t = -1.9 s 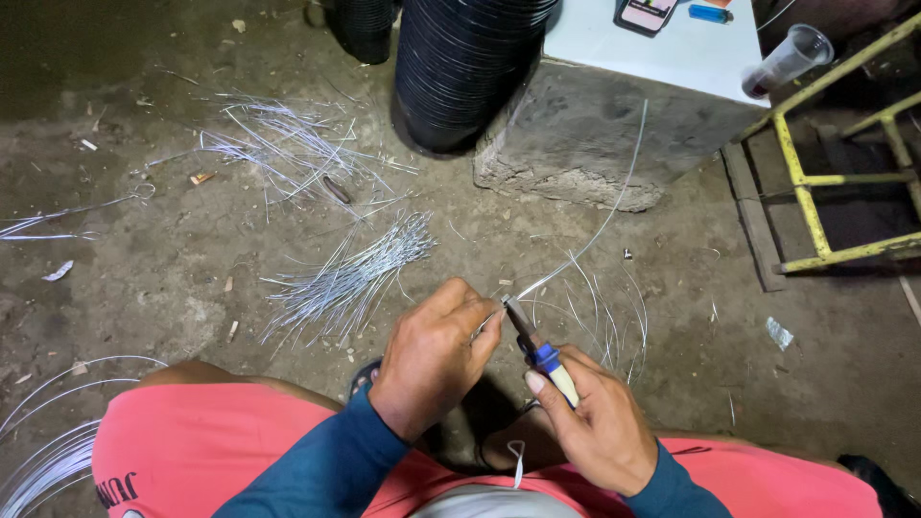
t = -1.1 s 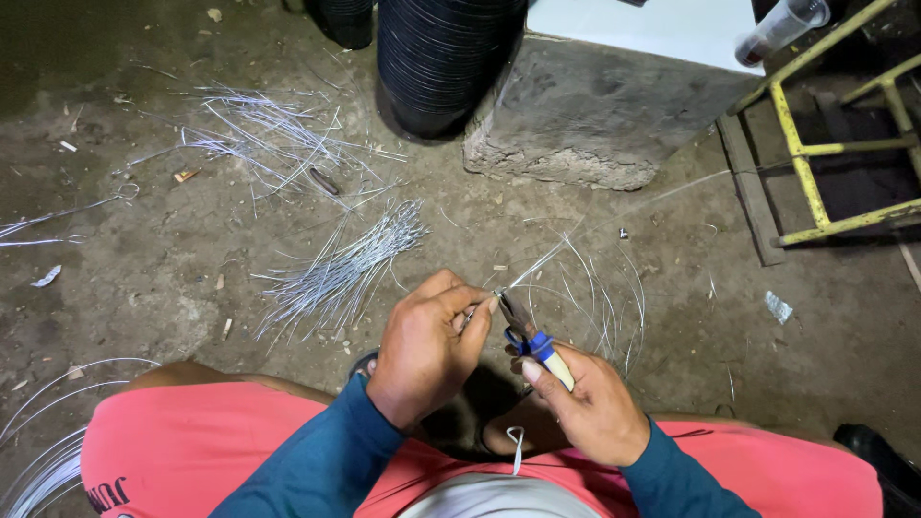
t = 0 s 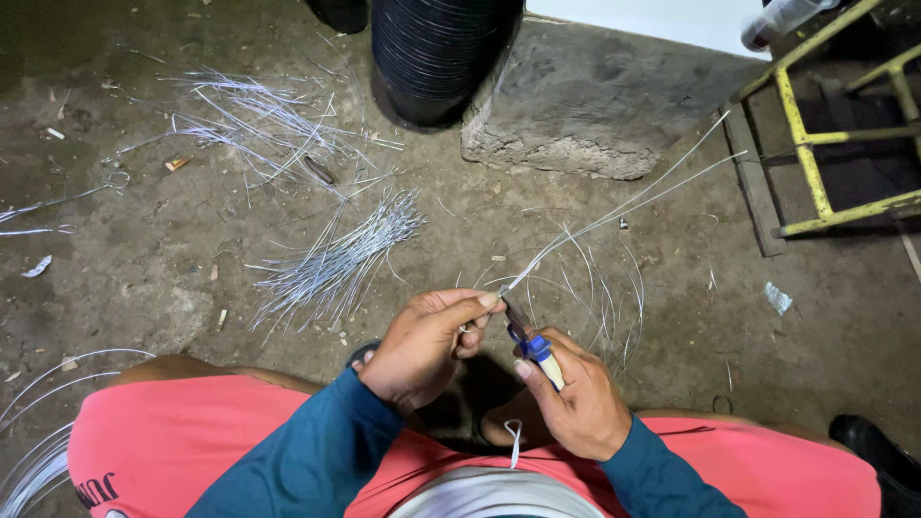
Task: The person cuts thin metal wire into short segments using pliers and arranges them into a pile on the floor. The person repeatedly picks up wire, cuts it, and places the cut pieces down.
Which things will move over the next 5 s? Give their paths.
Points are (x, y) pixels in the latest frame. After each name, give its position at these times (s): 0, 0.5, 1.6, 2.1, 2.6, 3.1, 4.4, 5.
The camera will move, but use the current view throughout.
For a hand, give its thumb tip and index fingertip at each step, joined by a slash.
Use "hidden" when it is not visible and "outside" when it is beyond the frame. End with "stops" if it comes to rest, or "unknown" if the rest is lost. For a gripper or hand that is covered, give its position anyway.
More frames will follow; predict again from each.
blue and cream handled pliers: (532, 344) (540, 343) (533, 337) (536, 342) (539, 341) (546, 329) (558, 329) (547, 354)
long wire strands with twisted loop: (571, 237) (581, 241) (563, 235) (570, 247) (573, 245) (565, 231) (466, 270) (448, 266)
left hand: (489, 301)/(502, 311) (493, 308)/(506, 316) (495, 310)/(492, 297) (498, 307)/(504, 307) (499, 302)/(506, 305) (497, 300)/(507, 299) (488, 303)/(504, 300) (421, 216)/(432, 210)
right hand: (522, 366)/(522, 352) (528, 359)/(529, 345) (526, 364)/(529, 365) (529, 363)/(529, 348) (532, 358)/(532, 352) (539, 355)/(526, 355) (537, 360)/(552, 367) (530, 375)/(529, 373)

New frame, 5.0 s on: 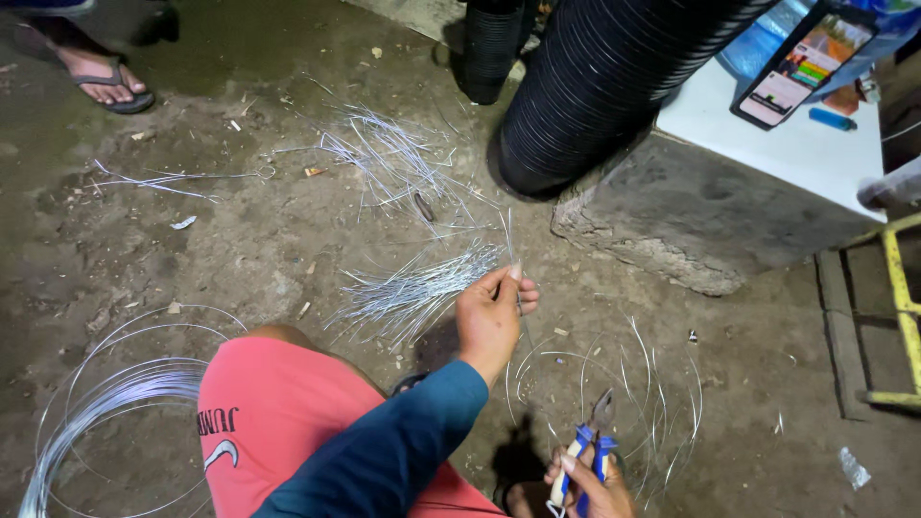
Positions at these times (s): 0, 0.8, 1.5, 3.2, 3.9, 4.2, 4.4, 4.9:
blue and cream handled pliers: (590, 443) (631, 394) (656, 366) (613, 391) (552, 479) (532, 485) (515, 473) (527, 459)
long wire strands with twisted loop: (521, 324) (560, 299) (595, 324) (580, 351) (394, 158) (440, 191) stops
left hand: (517, 271)/(526, 269) (573, 297)/(578, 296) (595, 332)/(598, 335) (587, 361)/(580, 368) (428, 183)/(423, 176) (434, 278)/(438, 268) (452, 316)/(457, 299) (472, 307)/(480, 301)
right hand: (567, 459)/(566, 456) (621, 411)/(629, 419) (637, 388)/(650, 373) (590, 388)/(592, 398) (549, 503)/(554, 495) (528, 515)/(538, 489) (508, 509)/(518, 496) (493, 395)/(500, 379)

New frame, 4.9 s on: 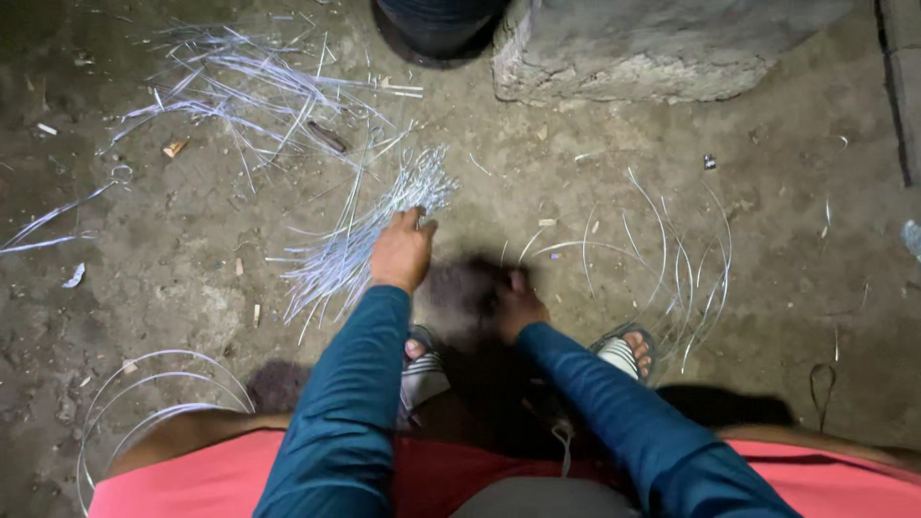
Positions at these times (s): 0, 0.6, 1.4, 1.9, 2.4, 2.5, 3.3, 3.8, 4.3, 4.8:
long wire strands bent into a loop: (363, 163) (372, 164) (471, 238) (527, 314) (552, 247) (516, 263) (494, 285) (514, 289) (474, 296) (482, 315)
short thin wire piece: (504, 255) (500, 269) (551, 215) (605, 235) (595, 284) (572, 295) (587, 280) (589, 286) (586, 290) (582, 299)
left hand: (425, 238)/(433, 225) (433, 223)/(436, 215) (575, 223)/(568, 210) (649, 335)/(646, 319) (567, 291)/(565, 279) (535, 274)/(542, 266) (390, 224)/(411, 186) (407, 239)/(429, 199) (356, 223)/(380, 194) (353, 215)/(373, 191)
right hand: (492, 307)/(495, 285) (495, 298)/(496, 289) (570, 288)/(561, 277) (662, 307)/(660, 285) (633, 376)/(643, 370) (608, 378)/(614, 367) (599, 331)/(587, 331) (603, 341)/(592, 341) (602, 372)/(590, 345) (600, 388)/(593, 373)

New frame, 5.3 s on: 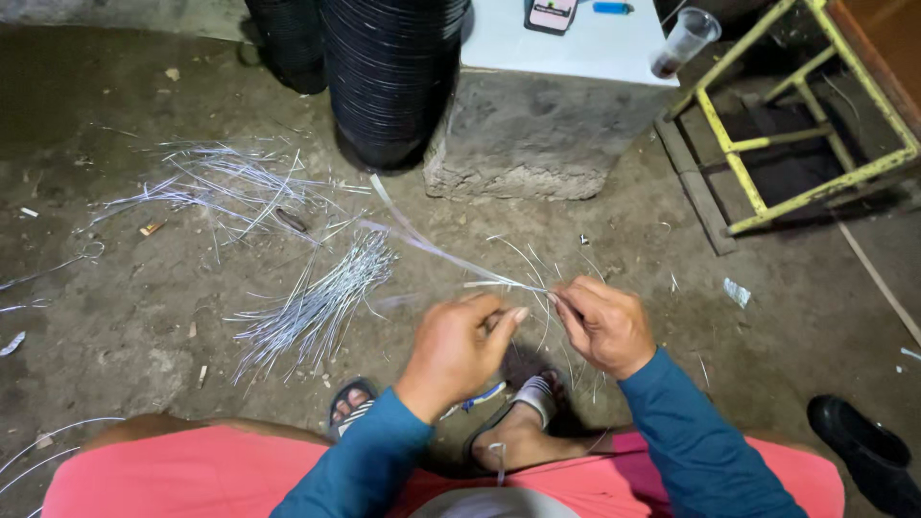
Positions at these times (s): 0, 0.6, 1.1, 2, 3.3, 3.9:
long wire strands bent into a loop: (468, 268) (539, 313) (533, 308) (528, 299) (507, 293) (506, 298)
short thin wire piece: (548, 295) (548, 305) (550, 304) (559, 296) (520, 300) (518, 303)
left hand: (514, 310)/(504, 314) (535, 317)/(533, 331) (520, 315)/(525, 310) (512, 311)/(515, 300) (494, 299)/(497, 290) (490, 303)/(491, 298)
right hand: (556, 301)/(552, 293) (568, 337)/(551, 307) (560, 319)/(551, 299) (574, 289)/(574, 276) (536, 335)/(530, 324) (529, 330)/(522, 321)

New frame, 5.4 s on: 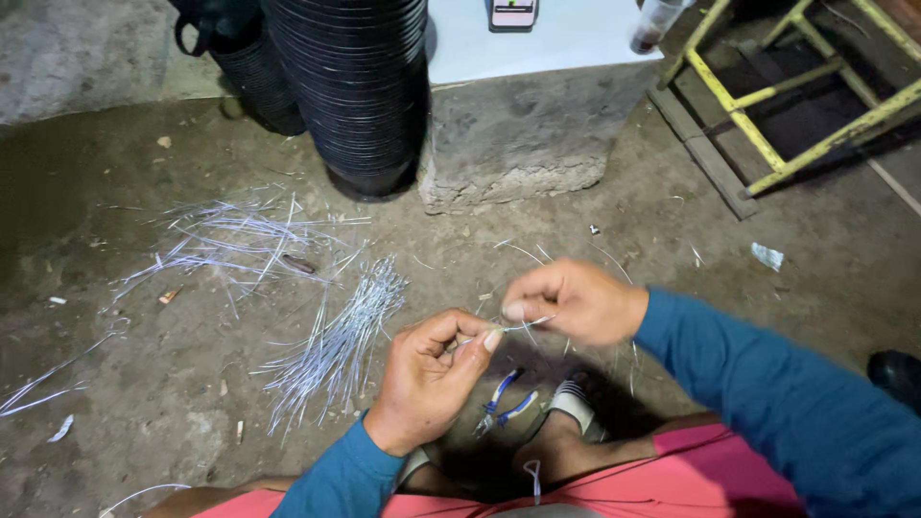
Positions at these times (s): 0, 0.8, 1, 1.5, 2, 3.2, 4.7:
long wire strands bent into a loop: (501, 328) (489, 313) (484, 297) (489, 289) (486, 284) (646, 209) (445, 294)
short thin wire piece: (524, 324) (496, 314) hidden hidden hidden hidden hidden
left hand: (493, 340)/(497, 340) (481, 323)/(481, 324) (477, 307)/(471, 308) (485, 295)/(490, 299) (480, 285)/(481, 293) (380, 290)/(381, 292) (453, 339)/(464, 337)
right hand: (505, 317)/(506, 328) (500, 326)/(497, 340) (503, 331)/(500, 333) (510, 321)/(502, 316) (510, 307)/(498, 312) (799, 224)/(772, 231) (507, 411)/(499, 399)

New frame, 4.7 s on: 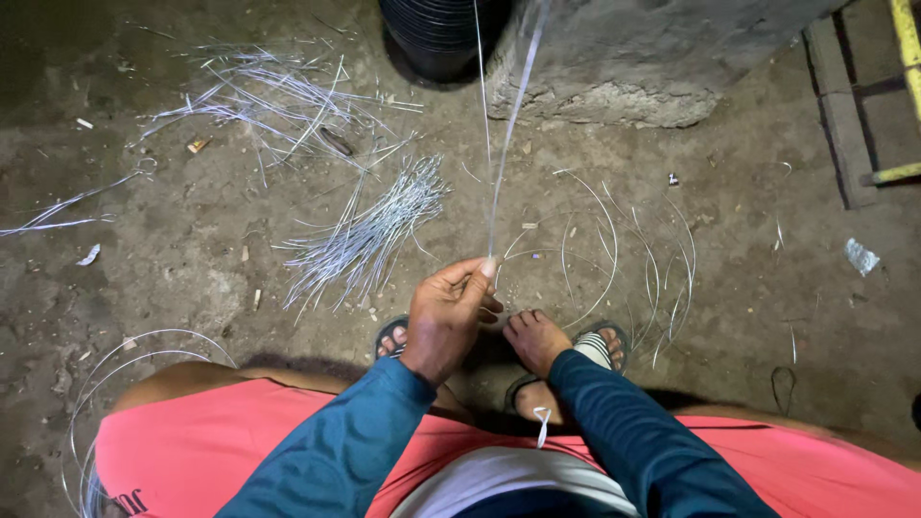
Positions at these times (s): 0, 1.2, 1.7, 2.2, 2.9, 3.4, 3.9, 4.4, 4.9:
blue and cream handled pliers: hidden (565, 362) (561, 331) (549, 336) (554, 340) (533, 335) (549, 332) (548, 333) (551, 325)
long wire strands bent into a loop: (491, 216) (516, 144) (529, 153) (647, 267) (648, 294) (574, 244) (577, 235) (584, 236) (591, 243)
left hand: (489, 270)/(500, 269) (483, 256)/(493, 266) (487, 263)/(497, 275) (507, 296)/(510, 292) (517, 312)/(514, 306) (501, 295)/(501, 301) (497, 292)/(511, 306) (499, 288)/(512, 304) (506, 309)/(503, 286)
right hand: (517, 345)/(512, 331) (549, 398)/(544, 352) (560, 361)/(547, 349) (549, 364)/(537, 367) (547, 369)/(549, 380) (538, 356)/(516, 371) (546, 364)/(541, 350) (543, 362)/(552, 354) (545, 351)/(558, 346)

